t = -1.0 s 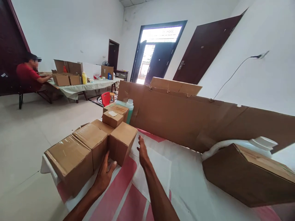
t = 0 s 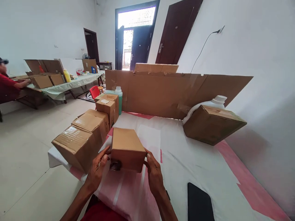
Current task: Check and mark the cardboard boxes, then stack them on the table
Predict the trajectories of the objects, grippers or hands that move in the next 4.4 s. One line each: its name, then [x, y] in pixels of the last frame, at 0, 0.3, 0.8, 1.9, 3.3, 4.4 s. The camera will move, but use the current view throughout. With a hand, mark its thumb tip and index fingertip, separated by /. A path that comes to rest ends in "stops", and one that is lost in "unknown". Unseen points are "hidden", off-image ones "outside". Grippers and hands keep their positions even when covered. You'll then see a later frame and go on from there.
small cardboard box with a dark torn corner: [128, 150] [135, 149] [135, 165] hidden [143, 171] [142, 170]
pen with a black grip: [158, 175] [158, 175] [158, 175] [162, 186] [250, 190] [169, 181]
left hand: [106, 154]/[110, 147] [118, 152]/[119, 140] [127, 148]/[127, 139] unknown
right hand: [149, 153]/[141, 146] [157, 152]/[151, 144] [148, 178]/[143, 176] [164, 191]/[168, 199] [193, 165]/[189, 166] [192, 208]/outside

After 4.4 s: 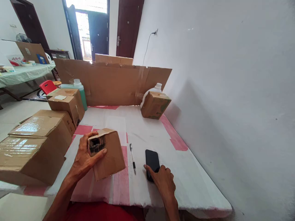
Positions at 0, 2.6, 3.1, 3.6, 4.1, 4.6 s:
small cardboard box with a dark torn corner: [107, 154] hidden [92, 145] [104, 146] [102, 134] [103, 136]
black smartphone: [153, 164] [93, 146] [101, 143] [146, 148] [146, 153] [142, 151]
right hand: [149, 165]/[159, 169] [114, 142]/[95, 144] [118, 142]/[102, 145] [151, 141]/[147, 150] [153, 152]/[152, 157] [102, 149]/[110, 135]

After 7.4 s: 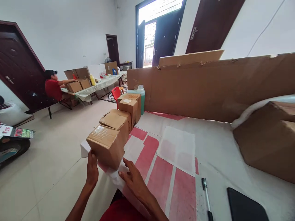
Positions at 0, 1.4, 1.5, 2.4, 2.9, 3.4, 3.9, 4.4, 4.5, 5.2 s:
long taped cardboard box: [106, 146] [171, 158] [165, 155] [171, 210] outside outside outside outside outside outside
pen with a black grip: [207, 200] [207, 200] [207, 200] [207, 200] [207, 200] [210, 198] outside outside outside [205, 206]
black smartphone: [247, 207] [247, 207] [247, 207] [247, 207] [247, 207] [247, 207] [247, 207] [247, 207] [247, 207] outside
right hand: [121, 171]/[121, 159] [207, 163]/[192, 149] [196, 157]/[184, 147] [175, 181]/[172, 170] [187, 182]/[180, 169] [206, 209]/[211, 217] [220, 198]/[217, 200] [237, 207]/[233, 214] [244, 207]/[241, 213] outside

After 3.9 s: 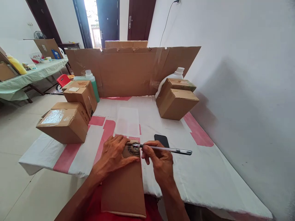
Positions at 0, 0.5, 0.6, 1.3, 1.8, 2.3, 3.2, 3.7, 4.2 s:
long taped cardboard box: [124, 182] [123, 180] [123, 180] [122, 179] [122, 180] [122, 180] [110, 196] [107, 199] [110, 198]
pen with a black grip: [162, 149] [170, 147] [175, 147] [142, 153] stops
black smartphone: [162, 141] [162, 141] [162, 141] [164, 148] [163, 148] [163, 146] [126, 160] [124, 162] [129, 160]
left hand: [139, 158]/[131, 144] [137, 156]/[129, 143] [136, 156]/[128, 143] [133, 152]/[128, 142] [134, 153]/[129, 142] [134, 153]/[127, 142] [119, 143]/[119, 151] [119, 141]/[120, 150] [120, 144]/[122, 151]
right hand: [145, 144]/[145, 146] [152, 145]/[152, 149] [155, 142]/[156, 146] [161, 151]/[169, 149] [158, 156]/[168, 155] [161, 148]/[162, 148] [138, 149]/[114, 164] [136, 153]/[111, 169] [138, 153]/[118, 158]

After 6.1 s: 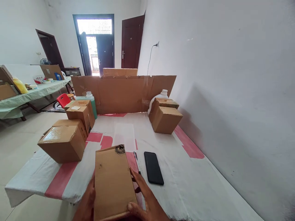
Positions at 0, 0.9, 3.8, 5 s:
long taped cardboard box: [113, 183] [105, 152] [176, 129] [176, 129]
cardboard box with a shiny taped label: [63, 142] [63, 142] [101, 151] [113, 154]
left hand: [93, 185]/[102, 171] [85, 159]/[91, 157] unknown
right hand: [130, 206]/[130, 169] [128, 152]/[122, 142] [98, 195]/[94, 171] [131, 142]/[130, 153]

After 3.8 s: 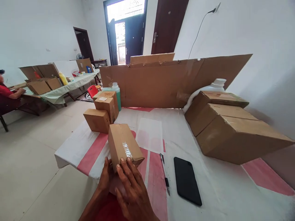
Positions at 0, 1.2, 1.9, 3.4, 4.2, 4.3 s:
cardboard box with a shiny taped label: [124, 147] [139, 155] [135, 164] [131, 174] [129, 171] [128, 171]
pen with a black grip: [165, 174] [165, 174] [165, 174] [191, 164] [198, 202] [189, 198]
right hand: [119, 189]/[117, 167] [161, 145]/[158, 156] [142, 151]/[139, 152] [185, 162]/[184, 167] [154, 171]/[154, 166] [146, 168]/[146, 164]

